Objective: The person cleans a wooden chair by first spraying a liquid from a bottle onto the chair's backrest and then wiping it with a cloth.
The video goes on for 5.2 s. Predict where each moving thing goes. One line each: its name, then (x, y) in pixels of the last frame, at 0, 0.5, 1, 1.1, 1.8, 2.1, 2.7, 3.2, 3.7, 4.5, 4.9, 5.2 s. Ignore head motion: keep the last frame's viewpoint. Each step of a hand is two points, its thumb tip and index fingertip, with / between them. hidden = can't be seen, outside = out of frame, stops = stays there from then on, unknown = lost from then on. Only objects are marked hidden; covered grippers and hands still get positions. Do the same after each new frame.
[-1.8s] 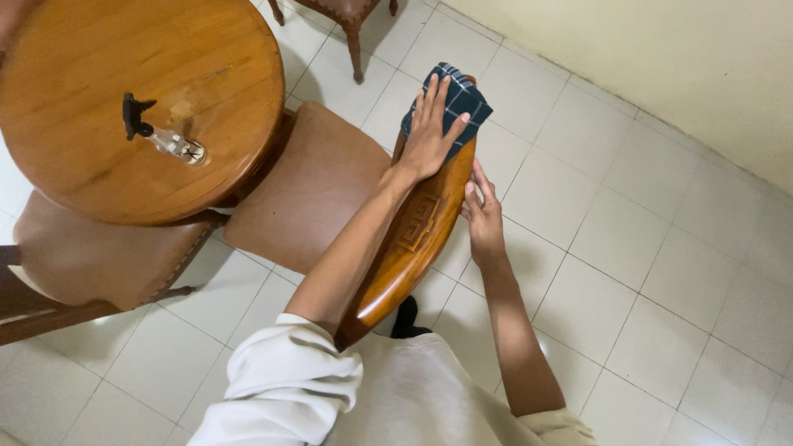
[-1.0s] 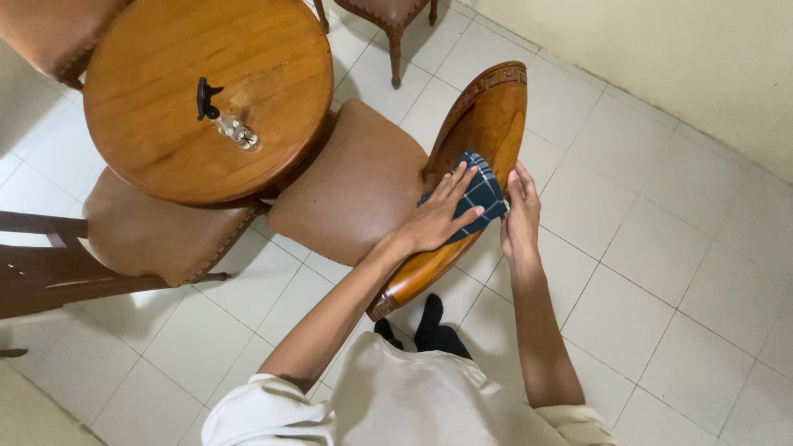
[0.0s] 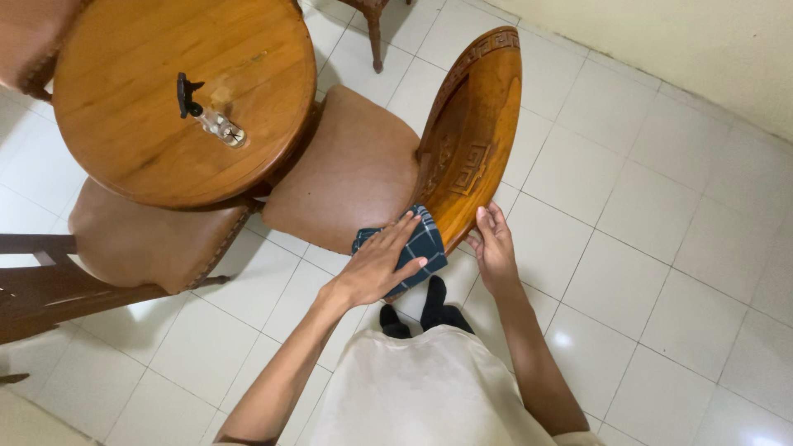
dark blue plaid cloth: (404, 250) (459, 181) (448, 202) (439, 217) (469, 163) (472, 162) (414, 245) (386, 271) (436, 223) (391, 263) (417, 240) (448, 204)
left hand: (422, 264)/(412, 217) (477, 177)/(452, 147) (465, 208)/(448, 167) (458, 229)/(442, 186) (490, 164)/(464, 130) (493, 170)/(470, 131) (440, 272)/(430, 219) (421, 293)/(405, 246) (475, 237)/(448, 193) (422, 286)/(397, 235) (450, 248)/(421, 203) (480, 207)/(443, 170)
right hand: (485, 210)/(477, 197) (482, 212)/(479, 196) (482, 213)/(478, 199) (481, 215)/(482, 200) (480, 213)/(475, 202) (482, 211)/(478, 199) (488, 211)/(479, 199) (486, 212)/(478, 205) (487, 213)/(481, 204) (484, 223)/(479, 211) (483, 221)/(482, 208) (502, 195)/(493, 181)

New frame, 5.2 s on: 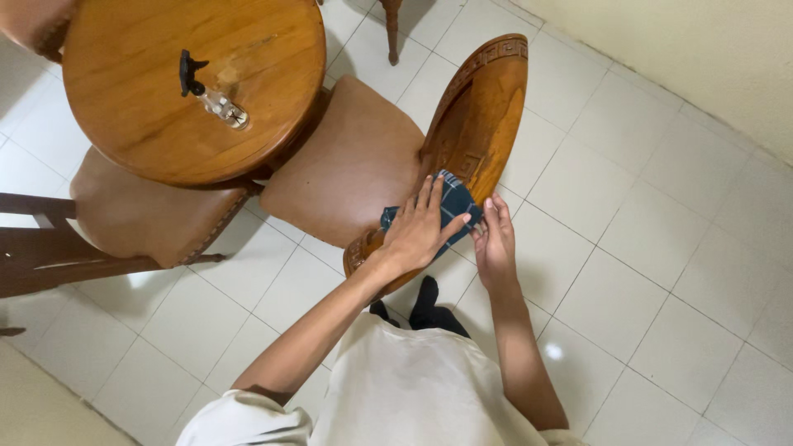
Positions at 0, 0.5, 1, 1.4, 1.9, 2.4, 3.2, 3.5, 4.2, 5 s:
dark blue plaid cloth: (435, 211) (468, 165) (487, 110) (493, 64) (498, 94) (498, 85) (495, 102) (482, 138) (485, 130) (503, 51)
left hand: (467, 218)/(434, 176) (499, 169)/(460, 131) (520, 103)/(473, 73) (529, 62)/(491, 23) (524, 118)/(530, 99) (521, 112)/(531, 75) (519, 121)/(527, 83) (502, 156)/(517, 123) (510, 145)/(522, 114) (526, 63)/(529, 50)
right hand: (492, 206)/(486, 192) (514, 160)/(510, 144) (507, 154)/(509, 141) (507, 147)/(507, 136) (509, 153)/(508, 141) (509, 155)/(507, 143) (510, 153)/(509, 142) (510, 155)/(507, 139) (504, 163)/(510, 146) (507, 152)/(507, 142)

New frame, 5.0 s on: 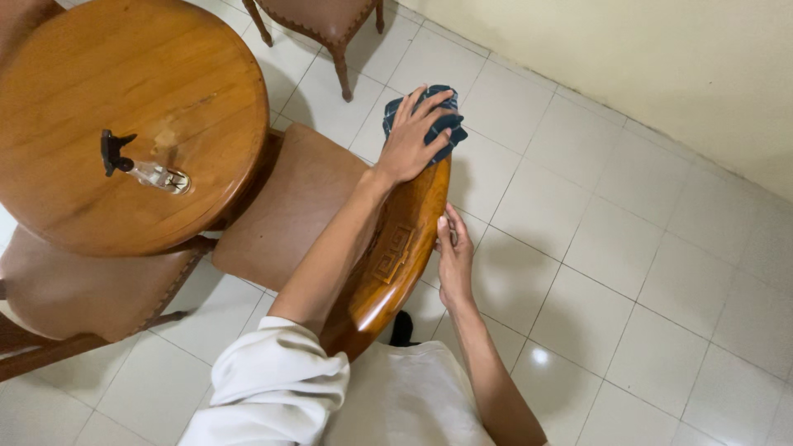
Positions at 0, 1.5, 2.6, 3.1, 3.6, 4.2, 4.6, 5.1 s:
dark blue plaid cloth: (425, 123) (338, 324) (397, 233) (364, 295) (310, 350) (355, 318) (311, 362) (344, 334)
left hand: (449, 134)/(451, 119) (357, 349)/(340, 285) (421, 230)/(387, 200) (386, 303)/(363, 254) (341, 374)/(322, 310) (394, 339)/(371, 291) (347, 385)/(328, 339) (384, 348)/(357, 302)
right hand: (441, 221)/(443, 206) (448, 221)/(448, 207) (437, 261)/(429, 243) (439, 258)/(432, 240) (435, 260)/(420, 246) stops

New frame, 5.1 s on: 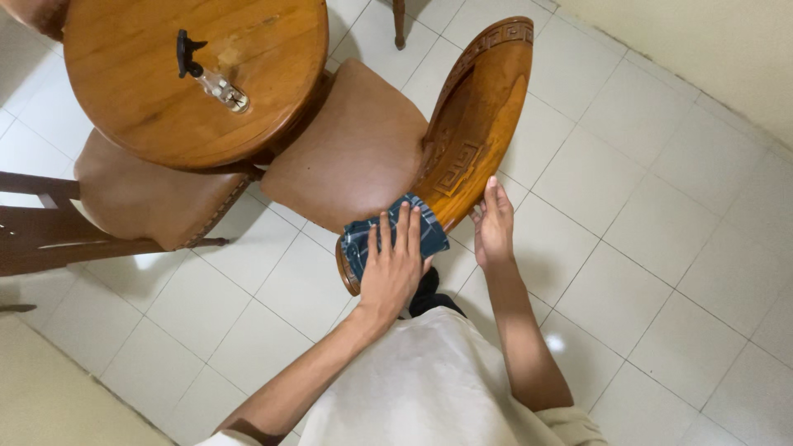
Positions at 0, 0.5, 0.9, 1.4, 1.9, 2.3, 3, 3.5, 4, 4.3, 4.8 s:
dark blue plaid cloth: (394, 239) (446, 188) (472, 139) (490, 71) (497, 41) (503, 43) (486, 121) (478, 106) (496, 45) (484, 93) (445, 171)
left hand: (430, 259)/(412, 208) (481, 201)/(453, 155) (510, 150)/(473, 104) (529, 80)/(483, 32) (531, 43)/(522, 9) (524, 73)/(538, 51) (497, 161)/(520, 138) (506, 128)/(488, 72) (529, 78)/(527, 24) (509, 126)/(512, 75) (464, 200)/(474, 150)
right hand: (495, 179)/(476, 173) (507, 190)/(479, 187) (506, 189)/(483, 178) (485, 186)/(478, 181) (486, 184)/(474, 175) (489, 187)/(476, 179) stops

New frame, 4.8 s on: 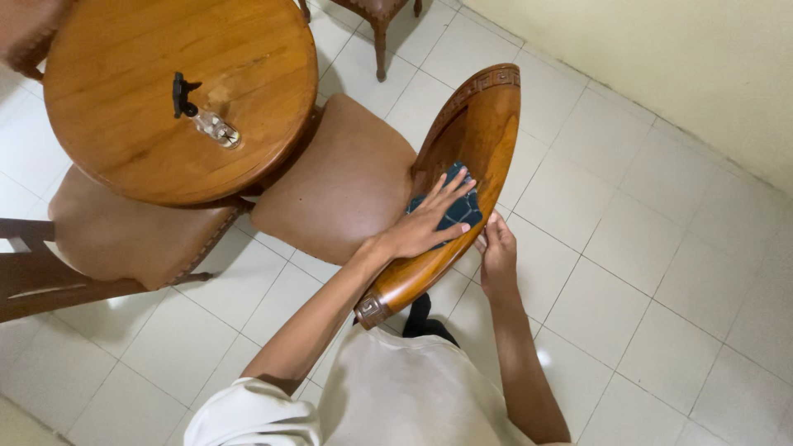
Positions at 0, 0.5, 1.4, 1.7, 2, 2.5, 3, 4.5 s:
dark blue plaid cloth: (447, 204) (383, 269) (435, 227) (459, 190) (479, 143) (480, 93) (472, 123) (387, 228)
left hand: (467, 231)/(473, 183) (402, 300)/(413, 250) (464, 255)/(459, 197) (494, 205)/(471, 152) (515, 155)/(485, 102) (516, 91)/(488, 52) (493, 143)/(497, 107) (372, 205)/(389, 219)
right hand: (492, 216)/(478, 202) (492, 223)/(486, 210) (460, 255)/(466, 235) (500, 218)/(492, 204) (505, 182)/(516, 164) (493, 175)/(511, 150) (495, 174)/(512, 154) (450, 220)/(499, 219)

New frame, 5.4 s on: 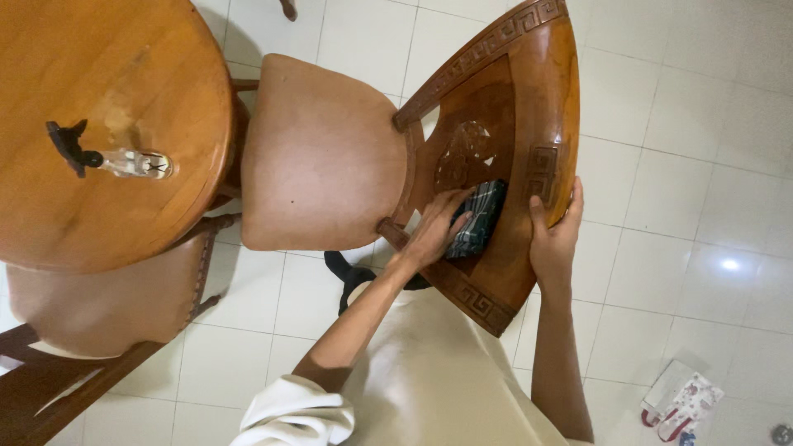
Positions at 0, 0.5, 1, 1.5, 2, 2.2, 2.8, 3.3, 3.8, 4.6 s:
dark blue plaid cloth: (472, 219) (476, 200) (472, 199) (468, 218) (479, 199) (489, 168) (491, 120) (487, 108) (479, 113) (459, 125)
left hand: (471, 215)/(472, 185) (479, 200)/(479, 173) (476, 215)/(463, 184) (442, 207)/(466, 207) (502, 215)/(483, 173) (514, 182)/(488, 142) (520, 135)/(505, 98) (508, 113)/(498, 81) (498, 114)/(491, 86) (465, 121)/(457, 100)
right hand: (536, 200)/(577, 180) (539, 196)/(575, 177) (537, 197)/(576, 179) (537, 198)/(581, 178) (536, 196)/(580, 180) (535, 199)/(578, 181) (537, 195)/(578, 173) (534, 179)/(583, 148) (533, 177)/(580, 147) (531, 178)/(559, 140)

